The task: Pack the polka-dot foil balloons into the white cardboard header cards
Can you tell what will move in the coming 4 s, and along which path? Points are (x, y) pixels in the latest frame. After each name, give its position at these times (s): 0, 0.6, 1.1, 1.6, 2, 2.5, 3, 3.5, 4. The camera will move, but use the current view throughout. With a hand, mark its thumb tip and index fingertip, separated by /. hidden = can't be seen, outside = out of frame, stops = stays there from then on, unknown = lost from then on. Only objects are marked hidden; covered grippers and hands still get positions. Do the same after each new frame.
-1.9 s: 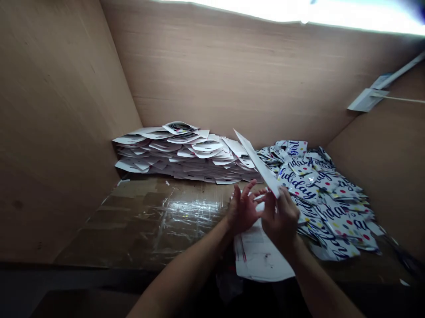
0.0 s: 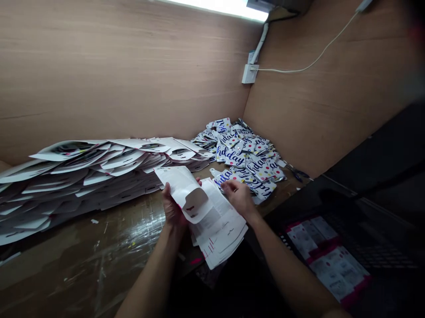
white cardboard header card: (184, 191) (183, 191) (183, 188) (186, 188) (198, 174) (139, 143) stops
polka-dot foil balloon: (228, 181) (207, 216) (191, 224) (187, 218) hidden hidden hidden hidden hidden
white cardboard header card: hidden hidden hidden hidden (213, 242) (209, 209) (202, 202) (189, 200) (190, 193)
left hand: (169, 184)/(191, 177) (165, 184)/(193, 179) (166, 187)/(195, 181) (166, 187)/(193, 179) (179, 190)/(202, 180) (195, 195)/(188, 190) (177, 182)/(170, 180) (166, 189)/(200, 180) (169, 183)/(197, 178)
right hand: (219, 186)/(223, 190) (224, 225)/(216, 222) (201, 233)/(185, 218) (196, 225)/(184, 209) (197, 198)/(196, 197) (184, 179)/(183, 176) (223, 204)/(218, 186) (213, 213)/(212, 194) (217, 199)/(215, 203)

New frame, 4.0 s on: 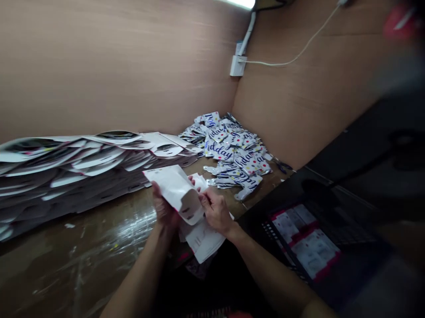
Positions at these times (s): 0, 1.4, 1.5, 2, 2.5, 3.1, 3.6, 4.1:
white cardboard header card: (176, 191) (183, 194) (176, 193) (172, 191) (173, 192) (120, 140) (78, 157) (100, 152)
polka-dot foil balloon: hidden (235, 201) (205, 215) (198, 216) (182, 215) hidden hidden hidden
left hand: (153, 181)/(184, 174) (157, 182)/(185, 176) (156, 183)/(186, 176) (154, 182)/(186, 178) (158, 183)/(187, 178) (152, 183)/(174, 173) (152, 184)/(165, 175) (156, 182)/(164, 178)
right hand: (204, 195)/(203, 199) (244, 211)/(236, 201) (225, 221)/(208, 213) (215, 222)/(200, 214) (192, 222)/(180, 211) (141, 160)/(140, 162) (84, 188)/(85, 163) (97, 187)/(92, 166)

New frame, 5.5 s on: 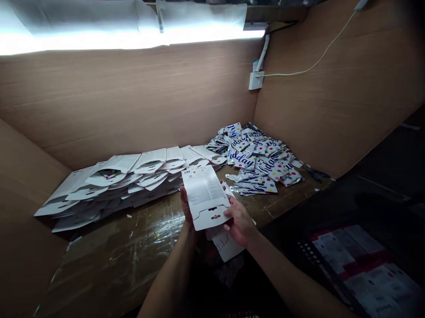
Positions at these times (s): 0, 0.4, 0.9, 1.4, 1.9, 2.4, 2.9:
white cardboard header card: (205, 196) (204, 191) (206, 193) (201, 193) (201, 193) (196, 191) (200, 190)
polka-dot foil balloon: hidden hidden hidden (241, 188) (247, 189) (225, 212) (218, 213)
left hand: (183, 187)/(218, 181) (187, 186)/(216, 182) (188, 184)/(208, 177) (182, 184)/(201, 177) (182, 185)/(204, 179) (179, 186)/(202, 178) (186, 186)/(210, 181)
right hand: (223, 213)/(220, 196) (225, 205)/(221, 207) (260, 172)/(258, 171) (252, 186)/(247, 182) (251, 185)/(254, 184) (238, 220)/(224, 206) (228, 211)/(216, 207)

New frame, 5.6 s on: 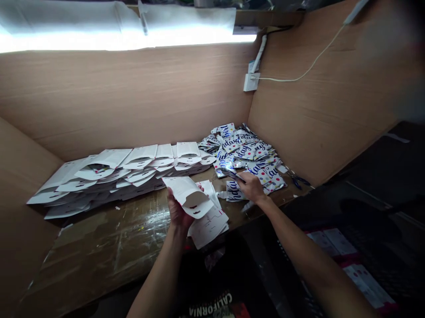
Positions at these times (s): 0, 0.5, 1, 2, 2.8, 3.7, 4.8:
white cardboard header card: (188, 195) (198, 179) (192, 177) (178, 151) stops
polka-dot foil balloon: (234, 176) (208, 191) hidden hidden hidden hidden hidden
white cardboard header card: hidden hidden hidden (187, 202) (196, 192) (195, 196) (197, 193)
left hand: (169, 187)/(192, 182) (186, 174)/(206, 174) (180, 176)/(195, 173) (170, 196)/(198, 191) (186, 196)/(208, 188) (181, 193)/(201, 185) (185, 186)/(200, 182)
right hand: (236, 181)/(235, 181) (207, 200)/(204, 202) (197, 195)/(192, 186) (206, 211)/(205, 207) (213, 206)/(218, 211) (203, 224)/(199, 210) (240, 219)/(238, 207)

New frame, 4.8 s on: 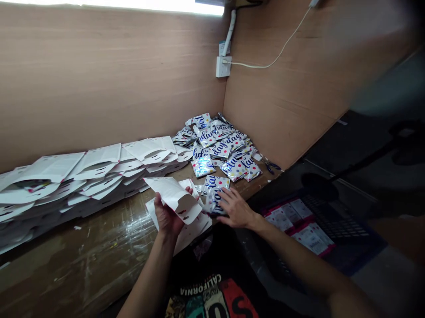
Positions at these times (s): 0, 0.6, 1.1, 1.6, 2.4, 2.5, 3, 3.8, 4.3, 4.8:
white cardboard header card: (174, 198) (175, 190) (179, 194) (138, 163) (124, 155) stops
polka-dot foil balloon: (214, 201) (200, 216) (185, 215) hidden hidden hidden hidden hidden hidden hidden
white cardboard header card: hidden hidden hidden (178, 226) (170, 206) (174, 202) (167, 198) (170, 188) (168, 189) (169, 195)
polka-dot foil balloon: (218, 184) (218, 184) (218, 184) (218, 184) (218, 184) (218, 184) (218, 192) (181, 232) (184, 218) (179, 220)
left hand: (158, 193)/(176, 184) (165, 189)/(186, 182) (163, 193)/(189, 187) (166, 204)/(144, 196) (146, 208)/(178, 197) (149, 209)/(182, 194) (149, 199)/(175, 190) (156, 196)/(182, 185) (156, 199)/(183, 187) (156, 203)/(182, 194)
right hand: (221, 214)/(219, 202) (208, 221)/(201, 220) (189, 222)/(180, 218) (146, 182)/(140, 177) (184, 219)/(185, 218) (188, 214)/(189, 219) (221, 190)/(228, 184) (193, 247)/(176, 237) (192, 221)/(179, 214) (189, 222)/(178, 222)

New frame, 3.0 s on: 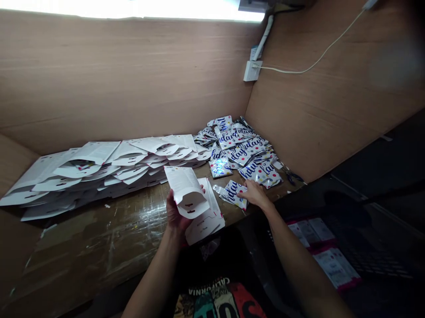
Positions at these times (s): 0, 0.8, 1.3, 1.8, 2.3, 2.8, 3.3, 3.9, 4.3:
white cardboard header card: (186, 191) (190, 182) (188, 183) (187, 188) (172, 155) (146, 144) stops
polka-dot foil balloon: (234, 193) (199, 224) (203, 212) (198, 213) hidden hidden hidden hidden hidden
white cardboard header card: (207, 219) (207, 219) (207, 219) (207, 219) (207, 219) (178, 202) (195, 199) (194, 192) (192, 184)
polka-dot foil balloon: hidden hidden hidden hidden (252, 181) (252, 181) (252, 181) (250, 185) (212, 209)
left hand: (172, 189)/(194, 184) (179, 187)/(203, 181) (179, 189)/(203, 183) (179, 194)/(202, 189) (176, 197)/(173, 189) (158, 201)/(164, 201) (176, 192)/(205, 185) (178, 184)/(198, 178) (182, 184)/(202, 179)
right hand: (238, 193)/(245, 188) (208, 242)/(194, 228) (209, 217)/(197, 208) (207, 217)/(197, 215) (175, 178)/(172, 178) (193, 192)/(196, 185) (212, 206)/(208, 214) (256, 192)/(258, 193) (220, 225)/(210, 224)

